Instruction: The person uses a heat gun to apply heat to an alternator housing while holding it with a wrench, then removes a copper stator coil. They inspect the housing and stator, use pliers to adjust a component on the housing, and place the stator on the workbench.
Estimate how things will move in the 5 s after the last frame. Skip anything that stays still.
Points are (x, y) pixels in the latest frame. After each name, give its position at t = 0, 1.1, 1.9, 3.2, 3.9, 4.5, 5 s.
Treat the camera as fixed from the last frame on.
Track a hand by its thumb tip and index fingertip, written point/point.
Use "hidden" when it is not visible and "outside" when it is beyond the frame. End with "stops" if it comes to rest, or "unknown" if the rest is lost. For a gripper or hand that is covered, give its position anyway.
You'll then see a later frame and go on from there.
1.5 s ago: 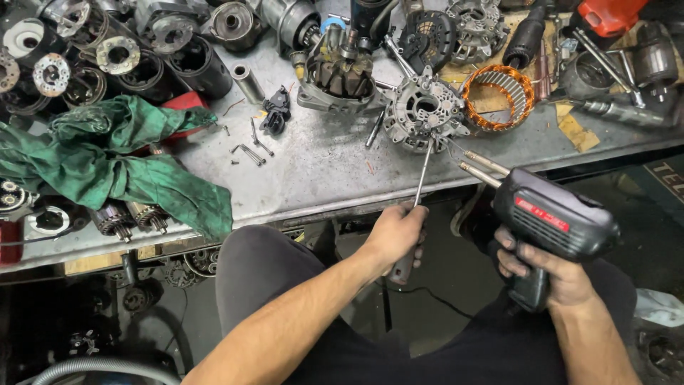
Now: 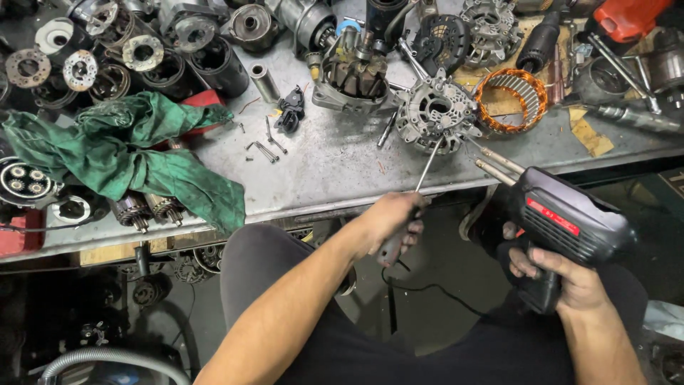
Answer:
black soldering gun with red label: (562, 217) (558, 218) (558, 223) (593, 237) (594, 253) (582, 251) (570, 249)
long screwdriver with dark handle: (414, 198) (412, 205) (414, 207) (394, 137) (399, 129) (402, 133) (402, 139)
silver alternator housing with rectifier: (435, 112) (435, 112) (435, 112) (435, 112) (448, 135) (447, 131) (446, 130)
left hand: (421, 205)/(418, 216) (416, 207)/(420, 222) (420, 207)/(431, 218) (400, 129)/(410, 139) (420, 150)/(406, 139) (422, 152)/(401, 138) (417, 157)/(398, 138)
right hand: (537, 260)/(522, 218) (533, 259)/(518, 219) (533, 264)/(521, 214) (563, 278)/(546, 226) (557, 297)/(548, 244) (548, 296)/(538, 246) (532, 294)/(535, 242)

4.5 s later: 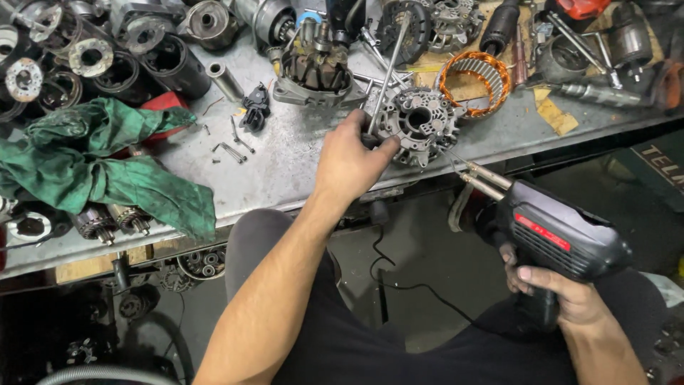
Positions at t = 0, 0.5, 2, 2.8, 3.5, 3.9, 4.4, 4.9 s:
black soldering gun with red label: (555, 231) (543, 230) (544, 234) (539, 230) (548, 230) (550, 226) stops
long screwdriver with dark handle: (372, 126) (373, 132) (375, 188) (378, 199) (377, 197) (377, 194) (375, 182) (393, 174)
left hand: (392, 144)/(372, 132) (388, 149)/(370, 133) (380, 202)/(370, 184) (381, 206)/(371, 211) (382, 206)/(370, 200) (380, 206)/(375, 205) (360, 194)/(359, 186) (372, 194)/(371, 192)
right hand: (526, 278)/(514, 229) (510, 278)/(510, 226) (516, 282)/(514, 224) (514, 278)/(506, 230) (520, 278)/(510, 226) (525, 275)/(510, 220) (526, 279)/(513, 221) (531, 273)/(513, 222)

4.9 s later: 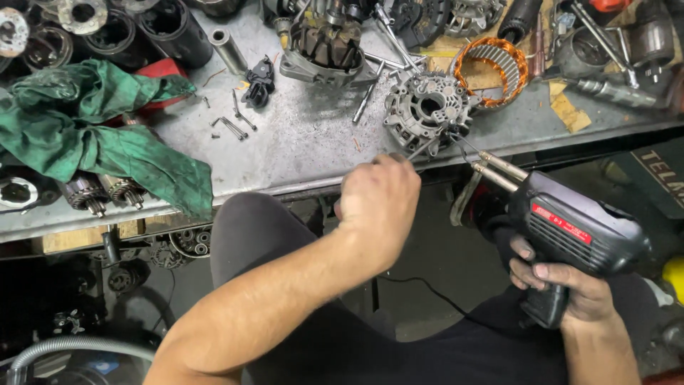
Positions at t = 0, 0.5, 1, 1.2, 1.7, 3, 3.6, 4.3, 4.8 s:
black soldering gun with red label: (571, 225) (575, 225) (575, 226) (579, 229) (578, 226) (585, 227) (582, 225) stops
long screwdriver with dark handle: (406, 160) (384, 169) (379, 170) (375, 175) (378, 176) (395, 183) (401, 184) (398, 186) (399, 193)
left hand: (382, 180)/(381, 177) (384, 182)/(377, 170) (382, 185)/(375, 174) (378, 191)/(361, 172) (382, 191)/(366, 183) (391, 203)/(375, 195) (393, 203)/(378, 195) (394, 200)/(381, 195) (401, 200)/(390, 213)
right hand: (542, 275)/(528, 220) (548, 276)/(532, 219) (551, 277)/(532, 218) (552, 280)/(535, 215) (550, 279)/(532, 215) (562, 280)/(540, 217) (555, 275)/(534, 215) (551, 277)/(533, 216) (558, 274)/(534, 213)

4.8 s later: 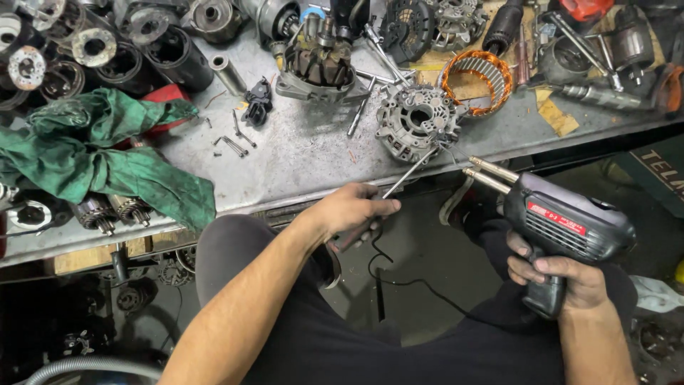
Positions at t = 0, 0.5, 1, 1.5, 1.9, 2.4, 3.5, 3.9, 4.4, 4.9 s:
black soldering gun with red label: (562, 220) (559, 219) (570, 231) (565, 238) (551, 235) (567, 221) (616, 229) (570, 239) (536, 230) (536, 226)
long screwdriver with dark handle: (382, 199) (312, 147) (314, 127) stops
silver alternator housing with rectifier: (417, 122) (417, 122) (417, 122) (420, 122) (417, 117) (419, 118) (407, 115) (393, 129) stops
left hand: (393, 206)/(382, 219) (307, 161)/(299, 154) (381, 91)/(369, 107) (386, 86)/(387, 94) (389, 75)/(389, 84) (404, 87)/(398, 85) (369, 85)/(381, 88) (356, 91)/(369, 104) (349, 88)/(361, 95) (349, 88)/(360, 112)
right hand: (545, 271)/(520, 212) (538, 268)/(516, 223) (545, 280)/(528, 223) (536, 285)/(524, 232) (525, 284)/(511, 232) (535, 271)/(527, 210) (579, 271)/(553, 230) (535, 283)/(522, 226) (507, 276)/(499, 219) (512, 273)/(497, 224)

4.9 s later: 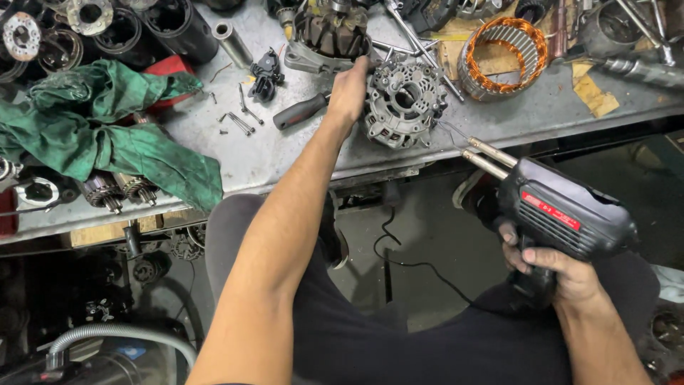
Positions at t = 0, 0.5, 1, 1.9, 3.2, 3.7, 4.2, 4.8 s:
black soldering gun with red label: (560, 211) (562, 211) (559, 213) (608, 210) (602, 208) (604, 208) (635, 213) (553, 128)
silver alternator housing with rectifier: (403, 102) (405, 103) (404, 103) (409, 127) (412, 123) (413, 121) (419, 121) (413, 105)
left hand: (361, 59)/(373, 87) (384, 57)/(380, 63) (382, 61)/(381, 63) (398, 80)/(406, 74) (399, 87)/(413, 72) (396, 99)/(412, 68) (402, 95)/(404, 73) (376, 66)/(386, 64)
right hand: (530, 260)/(516, 208) (528, 260)/(518, 204) (530, 263)/(519, 204) (572, 263)/(554, 203) (573, 262)/(544, 194) (574, 259)/(541, 191) (588, 258)/(568, 204) (531, 160)/(584, 130)

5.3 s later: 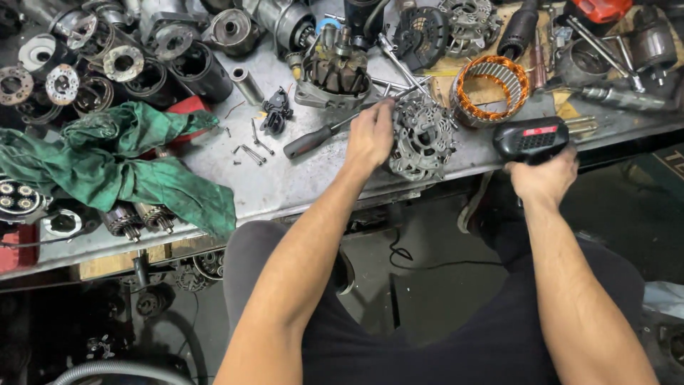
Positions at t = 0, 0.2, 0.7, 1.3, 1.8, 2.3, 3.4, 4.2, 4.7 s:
black soldering gun with red label: (531, 139) (534, 132) (540, 136) (645, 176) (556, 239) (543, 243) (529, 245) (525, 246) (526, 252)
silver alternator housing with rectifier: (421, 139) (421, 138) (428, 141) (436, 144) (425, 134) (429, 140) (428, 143) stops
left hand: (387, 107)/(391, 102) (392, 105)/(391, 104) (423, 115)/(395, 112) (443, 122)/(405, 119) (420, 117)/(406, 97) (439, 129)/(418, 106) (446, 128)/(388, 120) (448, 131)/(399, 136) (453, 133)/(438, 142)
right hand: (511, 164)/(561, 147) (512, 161)/(563, 135) (520, 169)/(573, 141) (605, 222)/(607, 159) (512, 274)/(526, 211) (503, 276)/(510, 233) (493, 278)/(505, 234) (485, 279)/(519, 217) (494, 286)/(502, 249)

